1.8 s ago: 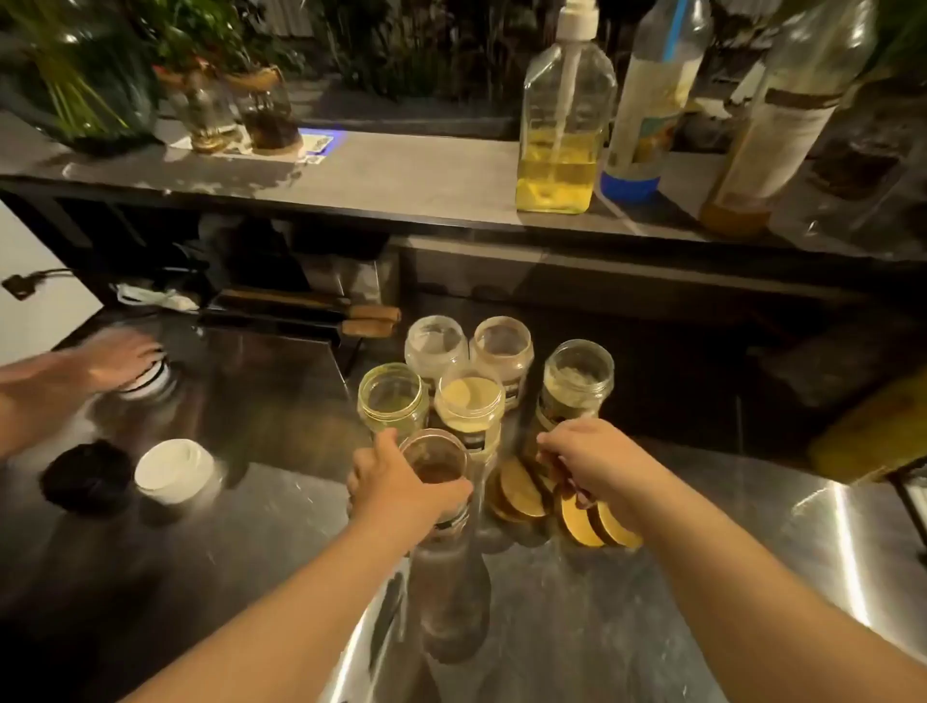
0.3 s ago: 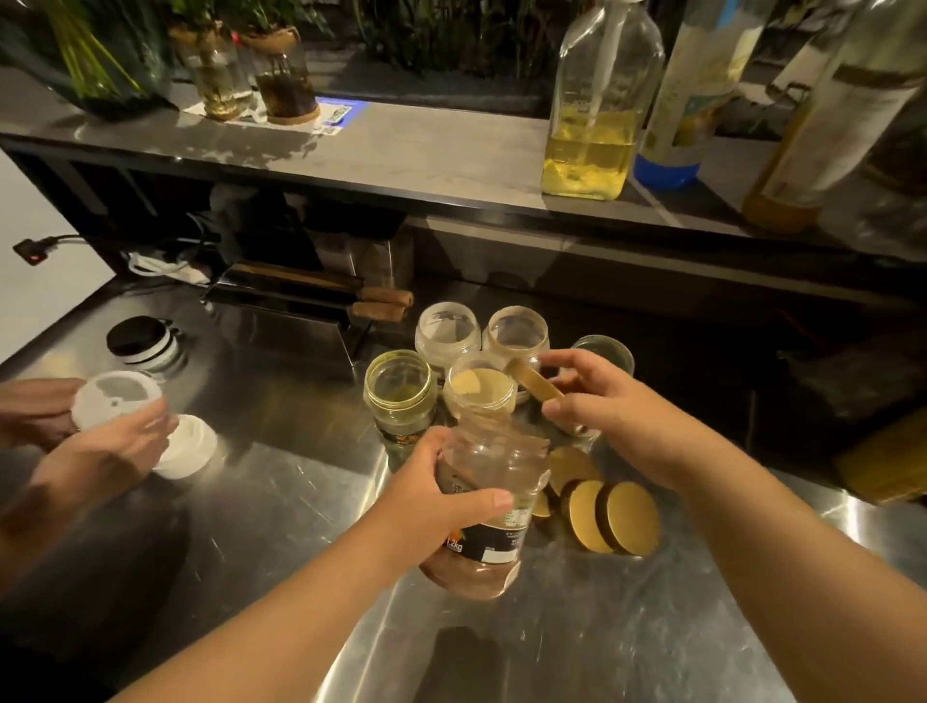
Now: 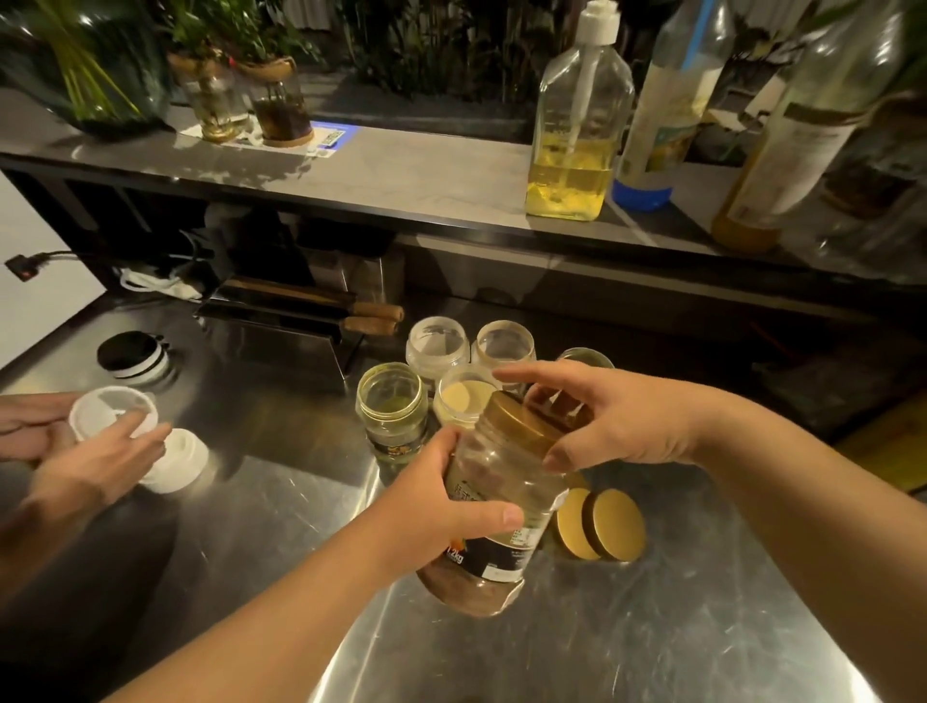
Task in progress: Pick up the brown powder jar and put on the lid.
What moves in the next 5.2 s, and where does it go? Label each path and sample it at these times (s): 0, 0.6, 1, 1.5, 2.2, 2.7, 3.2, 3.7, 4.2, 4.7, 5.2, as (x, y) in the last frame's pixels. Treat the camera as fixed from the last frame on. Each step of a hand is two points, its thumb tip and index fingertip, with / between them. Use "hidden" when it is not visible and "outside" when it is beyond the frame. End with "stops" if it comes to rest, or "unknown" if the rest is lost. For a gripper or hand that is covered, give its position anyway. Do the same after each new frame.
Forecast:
brown powder jar: (492, 515) (493, 538) (503, 523) (526, 529) (530, 568) (576, 520) (610, 588) (614, 534) (667, 510) (722, 455) (703, 461)
yellow powder jar: (466, 403) (466, 403) (466, 403) (466, 403) (466, 403) (466, 403) (466, 403) (466, 403) (466, 403) (466, 403) (483, 413)
gold jar lid: (527, 426) (536, 450) (556, 443) (562, 431) (579, 454) (618, 434) (651, 458) (633, 437) (667, 425) (724, 417) (718, 428)
left hand: (517, 522)/(494, 444) (531, 543)/(508, 446) (544, 527)/(508, 413) (555, 526)/(528, 418) (539, 542)/(533, 439) (602, 530)/(556, 410) (587, 552)/(595, 456) (629, 530)/(591, 426) (675, 518)/(619, 416) (587, 450)/(574, 412) (494, 443)/(448, 397)
right hand: (542, 467)/(489, 373) (534, 483)/(506, 406) (499, 416)/(506, 392) (525, 430)/(501, 377) (603, 492)/(528, 399) (561, 383)/(560, 390) (595, 437)/(552, 400) (580, 419)/(576, 397) (616, 418)/(611, 383) (672, 442)/(678, 376) (676, 450)/(683, 391)

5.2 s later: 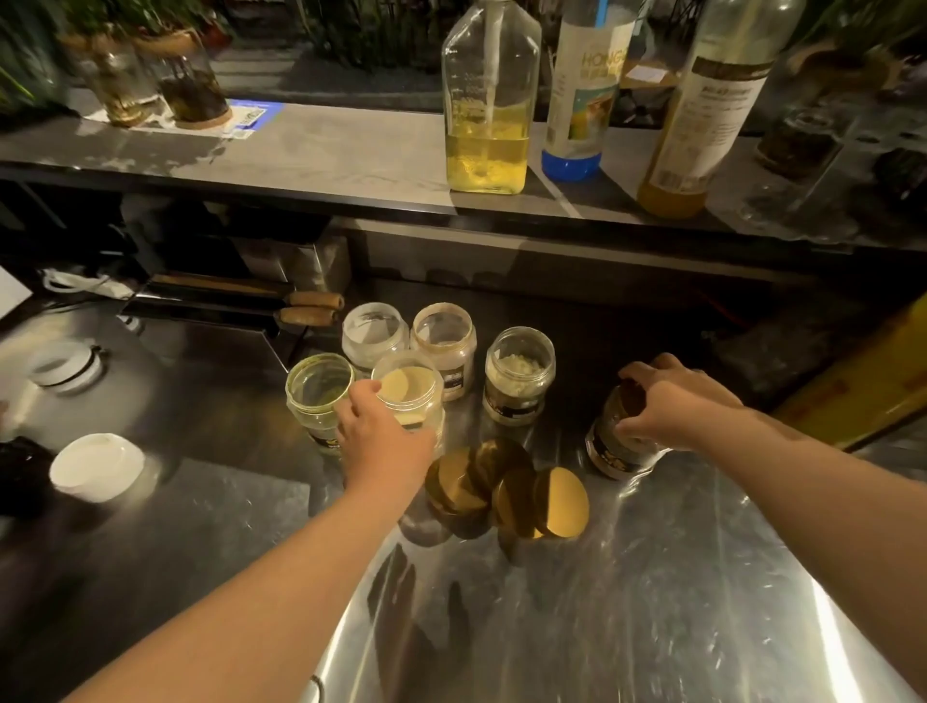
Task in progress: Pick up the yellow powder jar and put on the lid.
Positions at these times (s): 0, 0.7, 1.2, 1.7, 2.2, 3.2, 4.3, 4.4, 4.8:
brown powder jar: (623, 438) (638, 422) stops
yellow powder jar: (410, 401) (407, 396) (421, 408) (430, 458) (431, 472) (431, 472) (431, 472) (431, 475) (438, 475)
gold jar lid: (562, 502) (554, 498) (545, 474) (446, 424) (441, 437) (441, 433) (446, 445) (447, 444) (458, 457)
left hand: (427, 430)/(378, 387) (448, 414)/(366, 384) (458, 425)/(383, 392) (437, 423)/(437, 419) (470, 499)/(415, 423) (461, 500)/(431, 432) (465, 510)/(431, 420) (464, 511)/(430, 426) (471, 518)/(435, 425)
right hand: (609, 426)/(619, 366) (539, 535)/(545, 448) (529, 505)/(546, 432) (441, 468)/(426, 372) (436, 479)/(417, 396) (415, 466)/(429, 386) (440, 496)/(417, 416) (421, 476)/(431, 414) (424, 407)/(491, 451)

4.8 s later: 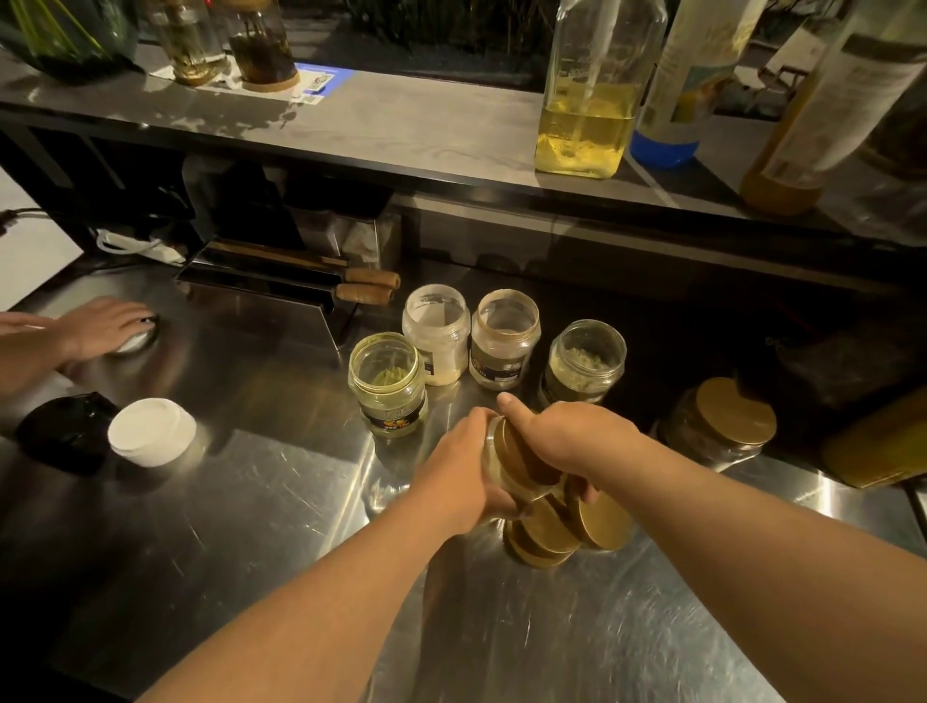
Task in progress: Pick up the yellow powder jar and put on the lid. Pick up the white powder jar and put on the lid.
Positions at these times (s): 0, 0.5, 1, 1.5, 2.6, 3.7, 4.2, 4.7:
yellow powder jar: (508, 468) (509, 466) (512, 465) (513, 465) (806, 544) (802, 479) (814, 460) (814, 460)
gold jar lid: (527, 451) (524, 443) (528, 443) (524, 442) (826, 509) (829, 450) (839, 450) (839, 450)
left hand: (536, 514)/(497, 416) (529, 501)/(496, 420) (543, 519)/(508, 423) (537, 480)/(511, 425) (791, 551)/(770, 475) (601, 510)/(585, 457) (522, 442)/(503, 408) (509, 441)/(493, 405)
right hand: (496, 397)/(556, 446) (475, 436)/(537, 437) (509, 490)/(507, 400) (492, 464)/(514, 401) (821, 574)/(780, 454) (801, 476)/(796, 369) (568, 388)/(625, 294) (557, 389)/(632, 319)

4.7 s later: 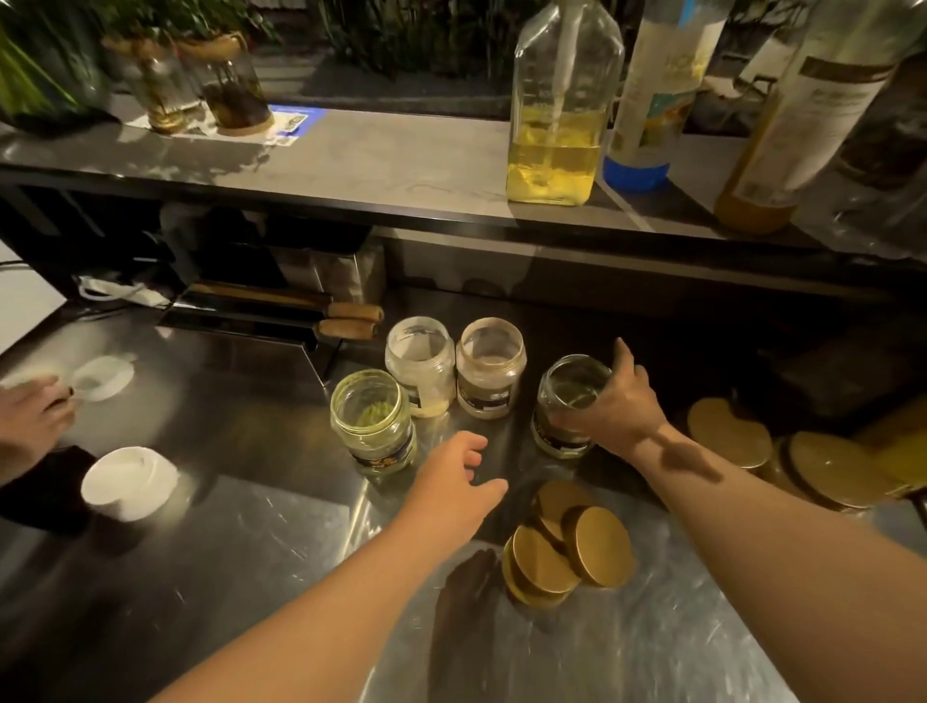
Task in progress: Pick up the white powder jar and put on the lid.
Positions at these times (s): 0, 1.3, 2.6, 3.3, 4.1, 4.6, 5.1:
white powder jar: (571, 406) (482, 500) (494, 511) (490, 506) (489, 508) (511, 487) (519, 467)
gold jar lid: (601, 545) (590, 541) (508, 489) (507, 482) (512, 484) (534, 464) (541, 452)
left hand: (499, 477)/(481, 438) (508, 542)/(457, 459) (499, 572)/(466, 465) (500, 571)/(472, 471) (474, 571)/(496, 465) (515, 564)/(515, 435) (533, 549)/(498, 436)
right hand: (546, 418)/(618, 342) (572, 567)/(586, 488) (457, 457)/(524, 486) (483, 522)/(476, 445) (529, 542)/(456, 440) (529, 519)/(481, 410) (542, 498)/(498, 370)

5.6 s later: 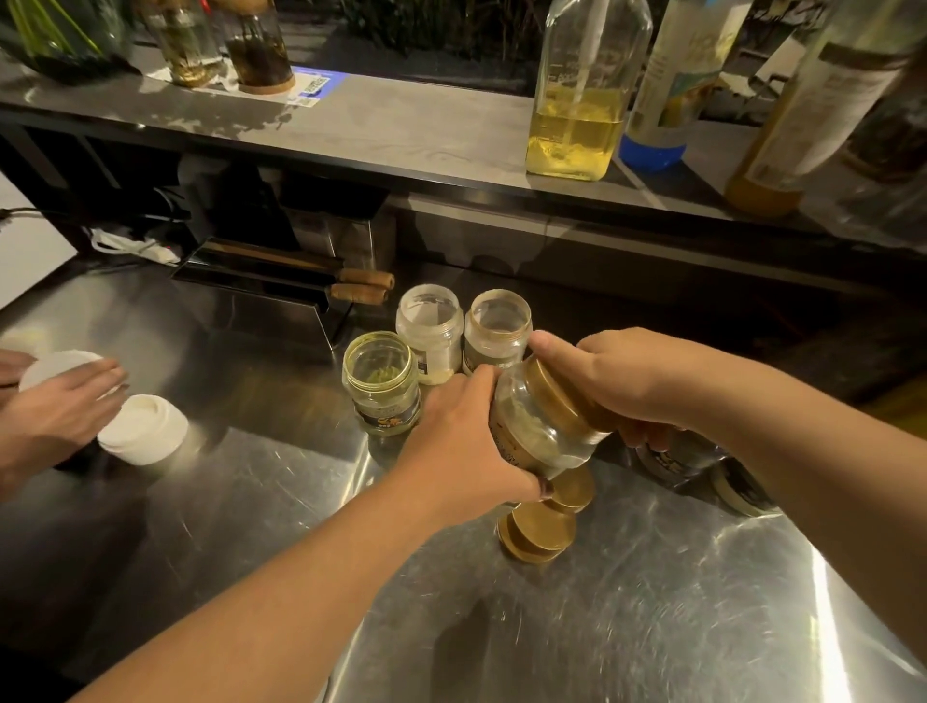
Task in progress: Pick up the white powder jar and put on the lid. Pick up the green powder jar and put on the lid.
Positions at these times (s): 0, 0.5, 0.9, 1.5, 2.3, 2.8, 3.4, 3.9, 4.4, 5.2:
white powder jar: (540, 423) (543, 413) (540, 408) (559, 415) (566, 389) (598, 387) (605, 397) (611, 386) stops
green powder jar: (382, 383) (382, 383) (382, 383) (382, 383) (382, 383) (382, 383) (382, 383) (388, 390) (447, 444) (463, 451)
gold jar lid: (569, 396) (574, 384) (567, 378) (586, 381) (579, 351) (614, 361) (626, 370) (635, 368) stops
gold jar lid: (568, 487) (568, 487) (568, 487) (568, 487) (568, 487) (568, 487) (568, 487) (550, 471) (507, 397) (476, 432)
left hand: (552, 493)/(516, 393) (552, 485)/(520, 387) (553, 478)/(518, 376) (573, 486)/(534, 375) (595, 452)/(537, 364) (501, 422)/(493, 370) (414, 412)/(318, 381) (420, 419)/(366, 375) (472, 482)/(434, 412) (489, 497)/(444, 417)
right hand: (526, 337)/(574, 389) (530, 393)/(536, 343) (556, 367)/(555, 315) (548, 339)/(596, 390) (535, 365)/(546, 315) (593, 390)/(578, 329) (602, 396)/(595, 337) (523, 486)/(557, 440) (490, 431)/(496, 357) (474, 475)/(453, 399)

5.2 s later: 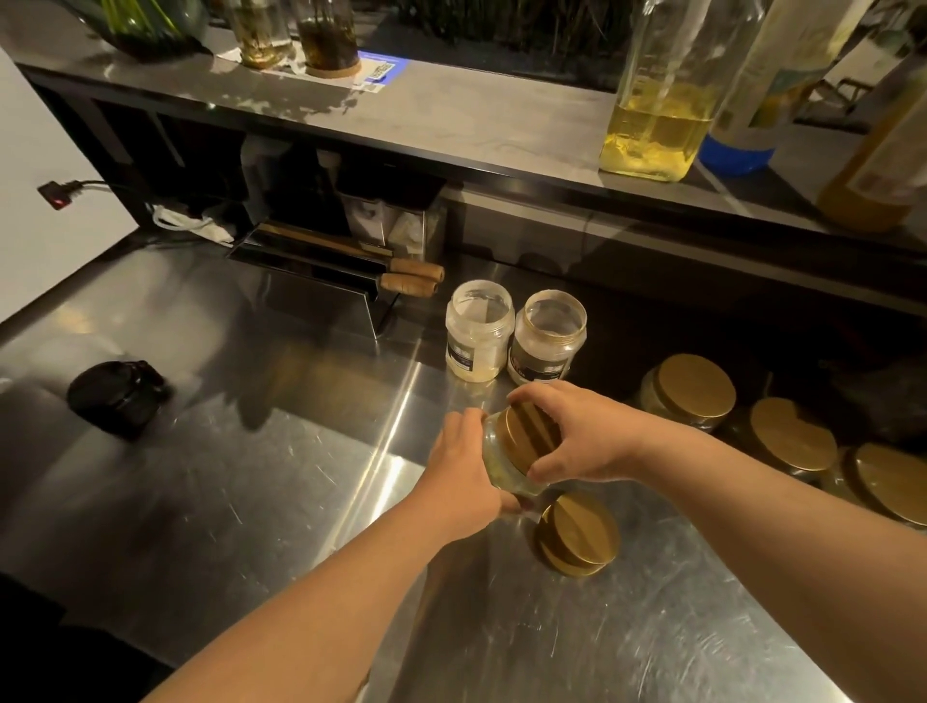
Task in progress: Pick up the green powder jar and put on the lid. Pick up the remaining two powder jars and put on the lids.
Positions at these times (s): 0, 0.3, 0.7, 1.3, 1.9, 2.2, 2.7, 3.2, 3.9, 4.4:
green powder jar: (511, 455) (512, 459) (513, 459) (520, 472) (512, 461) (528, 441) (582, 407) (589, 404) stops
beige powder jar: (547, 339) (547, 339) (547, 339) (547, 339) (547, 339) (547, 339) (547, 339) (541, 341) (496, 389) (479, 464)
gold jar lid: (533, 438) (535, 446) (534, 445) (539, 464) (533, 439) (536, 415) (602, 373) (610, 376) stops
left hand: (535, 504)/(492, 417) (528, 504)/(494, 420) (532, 509)/(492, 419) (538, 521)/(506, 425) (532, 510)/(495, 423) (547, 489)/(503, 398) (509, 401)/(483, 354) (509, 397)/(487, 349) (520, 428)/(482, 360) (505, 494)/(467, 423)
right hand: (524, 481)/(504, 401) (499, 451)/(527, 418) (502, 394)/(550, 418) (497, 426)/(544, 440) (487, 437)/(514, 404) (497, 428)/(525, 370) (566, 392)/(599, 325) (523, 341)/(574, 260) (476, 380)/(513, 294) (540, 512)/(558, 467)

